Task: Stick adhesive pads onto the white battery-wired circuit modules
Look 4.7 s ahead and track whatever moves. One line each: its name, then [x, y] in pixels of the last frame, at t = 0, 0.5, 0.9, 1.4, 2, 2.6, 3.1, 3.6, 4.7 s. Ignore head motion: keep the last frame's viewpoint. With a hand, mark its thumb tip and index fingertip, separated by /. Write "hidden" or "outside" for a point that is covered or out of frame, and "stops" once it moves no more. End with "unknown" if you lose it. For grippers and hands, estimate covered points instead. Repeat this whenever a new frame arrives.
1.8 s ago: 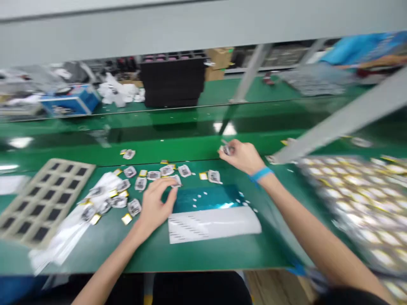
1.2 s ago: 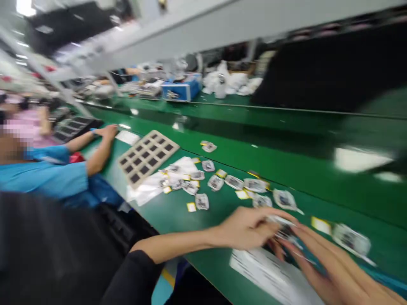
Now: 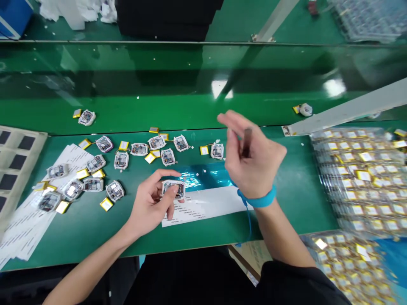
metal tweezers: [247, 142] [196, 201] [185, 204] [205, 178] [236, 209] [245, 204] [231, 200] [225, 200] [181, 178]
white circuit module with battery: [174, 189] [171, 186] [172, 190] [176, 188] [187, 210] [187, 211] [191, 211] [189, 212] [169, 197]
left hand: [181, 185]/[182, 180] [177, 186]/[173, 180] [175, 188]/[171, 188] [180, 194]/[182, 188] [186, 210]/[197, 208] [187, 210]/[196, 208] [198, 222]/[203, 200] [196, 223]/[200, 202] [165, 199]/[172, 197]
right hand: [223, 149]/[209, 129] [197, 185]/[178, 176] [191, 190]/[170, 177] [186, 185]/[180, 190] [223, 202]/[217, 216] [236, 201]/[224, 209] [216, 197]/[205, 208] [210, 199]/[199, 210] [173, 179]/[163, 178]

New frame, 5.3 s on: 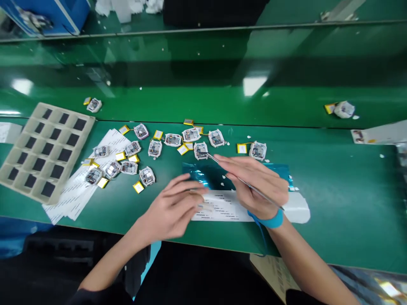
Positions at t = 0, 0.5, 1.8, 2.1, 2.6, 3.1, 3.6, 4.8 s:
metal tweezers: [247, 182] [234, 195] [230, 218] [230, 209] [229, 194] [230, 196] [388, 188] [290, 168]
white circuit module with battery: [198, 202] [177, 153] [181, 170] [184, 173] [185, 168] [185, 162] [141, 104] [139, 101]
empty blue backing film: [229, 176] [229, 176] [229, 176] [229, 176] [229, 176] [229, 176] [229, 176] [246, 178]
left hand: [195, 196]/[205, 197] [184, 154]/[181, 155] [191, 165]/[180, 173] [193, 167]/[185, 176] [195, 165]/[187, 155] [194, 162]/[185, 153] [183, 125]/[186, 120] [220, 184]/[225, 172]
right hand: [224, 170]/[222, 162] [216, 185]/[209, 174] [204, 195]/[196, 192] [206, 189]/[199, 190] [211, 189]/[199, 181] [215, 186]/[202, 179] [357, 171]/[318, 159] [271, 170]/[272, 168]

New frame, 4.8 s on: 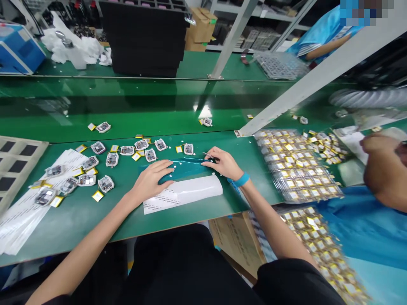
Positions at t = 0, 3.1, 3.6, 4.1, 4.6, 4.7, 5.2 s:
metal tweezers: [211, 159] [172, 195] [190, 146] [233, 156] [216, 165] [215, 166] [219, 150]
empty blue backing film: [186, 170] hidden hidden [148, 100] stops
blue film with black adhesive strips: hidden outside [64, 140] [189, 163] [180, 175] stops
right hand: [200, 162]/[204, 163] [160, 149]/[122, 128] [153, 146]/[149, 116] [218, 157]/[231, 168] [205, 167]/[217, 176] [206, 167]/[216, 176] [207, 149]/[206, 153]

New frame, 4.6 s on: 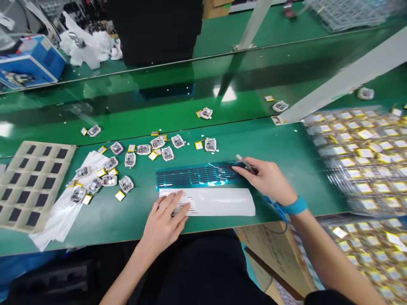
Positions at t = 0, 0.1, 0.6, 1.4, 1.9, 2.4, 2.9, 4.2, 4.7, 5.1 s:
metal tweezers: [246, 164] [245, 164] [252, 148] [184, 128] [186, 164] [186, 167] [186, 169] [184, 165] [230, 189] [222, 197]
white circuit module with battery: [206, 113] [206, 113] [206, 113] [178, 136] [168, 165] [169, 167] [169, 174] [168, 178] [189, 212] [186, 211]
left hand: [183, 213]/[189, 205] [184, 213]/[189, 204] [184, 205]/[187, 192] [161, 153]/[161, 140] [167, 160]/[165, 165] [170, 167]/[176, 160] [174, 171]/[177, 168] [171, 175]/[170, 176] [184, 213]/[194, 210] [185, 212]/[194, 205]
right hand: [232, 166]/[247, 176] [232, 166]/[245, 176] [235, 147]/[233, 151] [176, 132]/[177, 130] [173, 166]/[170, 161] [182, 168]/[171, 170] [183, 165]/[171, 163] [169, 171]/[170, 174] [221, 182]/[212, 202] [211, 191]/[205, 201]

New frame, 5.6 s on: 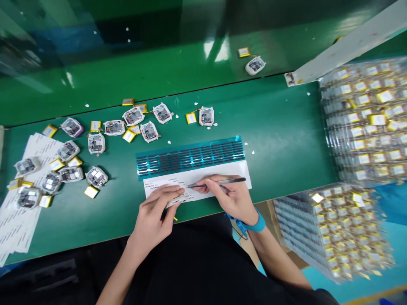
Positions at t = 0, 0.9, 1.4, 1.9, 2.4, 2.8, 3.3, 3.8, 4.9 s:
metal tweezers: [218, 183] [207, 174] [201, 176] [169, 157] [184, 154] [175, 184] [176, 196] [176, 194] [178, 199]
white circuit module with battery: [176, 201] [159, 196] [152, 195] [133, 174] [85, 194] [109, 155] [109, 157] [107, 156] [106, 158]
left hand: [177, 199]/[185, 194] [176, 201]/[176, 176] [162, 193]/[169, 179] [143, 180]/[150, 174] [122, 185]/[130, 174] [130, 158]/[127, 160] [128, 160]/[123, 162] [132, 161]/[126, 163] [133, 160]/[129, 165]
right hand: [204, 180]/[195, 186] [190, 175]/[183, 185] [191, 172]/[180, 181] [156, 161]/[149, 158] [170, 151]/[153, 140] [161, 177]/[151, 176] [152, 182]/[148, 181] [154, 182]/[148, 184] [154, 185]/[150, 186]

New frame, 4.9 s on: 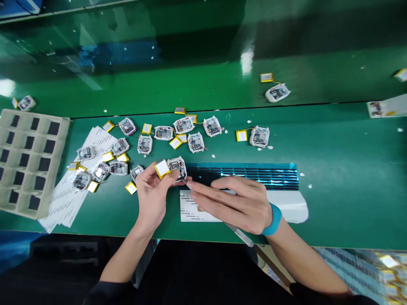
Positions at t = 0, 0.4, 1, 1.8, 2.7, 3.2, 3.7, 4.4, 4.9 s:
metal tweezers: [226, 222] [223, 206] [238, 199] [289, 200] [262, 175] [221, 197] [231, 192] [229, 199] [228, 188]
white circuit module with battery: [177, 169] [178, 165] [169, 160] [114, 93] stops
white circuit module with battery: [277, 92] [277, 92] [277, 92] [277, 86] [200, 175] [206, 173] [204, 179] [198, 180] [191, 182]
left hand: [181, 169]/[174, 172] [182, 167]/[175, 172] [176, 157]/[168, 159] [258, 98]/[253, 89] [198, 156]/[196, 155] [204, 171]/[209, 168] [203, 176]/[210, 174] [203, 172]/[205, 180] [207, 172]/[206, 177]
right hand: [197, 198]/[193, 198] [204, 196]/[197, 190] [216, 186]/[204, 179] [252, 177]/[272, 166] [246, 165]/[225, 158] [216, 173]/[203, 171] [217, 172]/[209, 173] [216, 175]/[205, 177] [226, 172]/[204, 168]

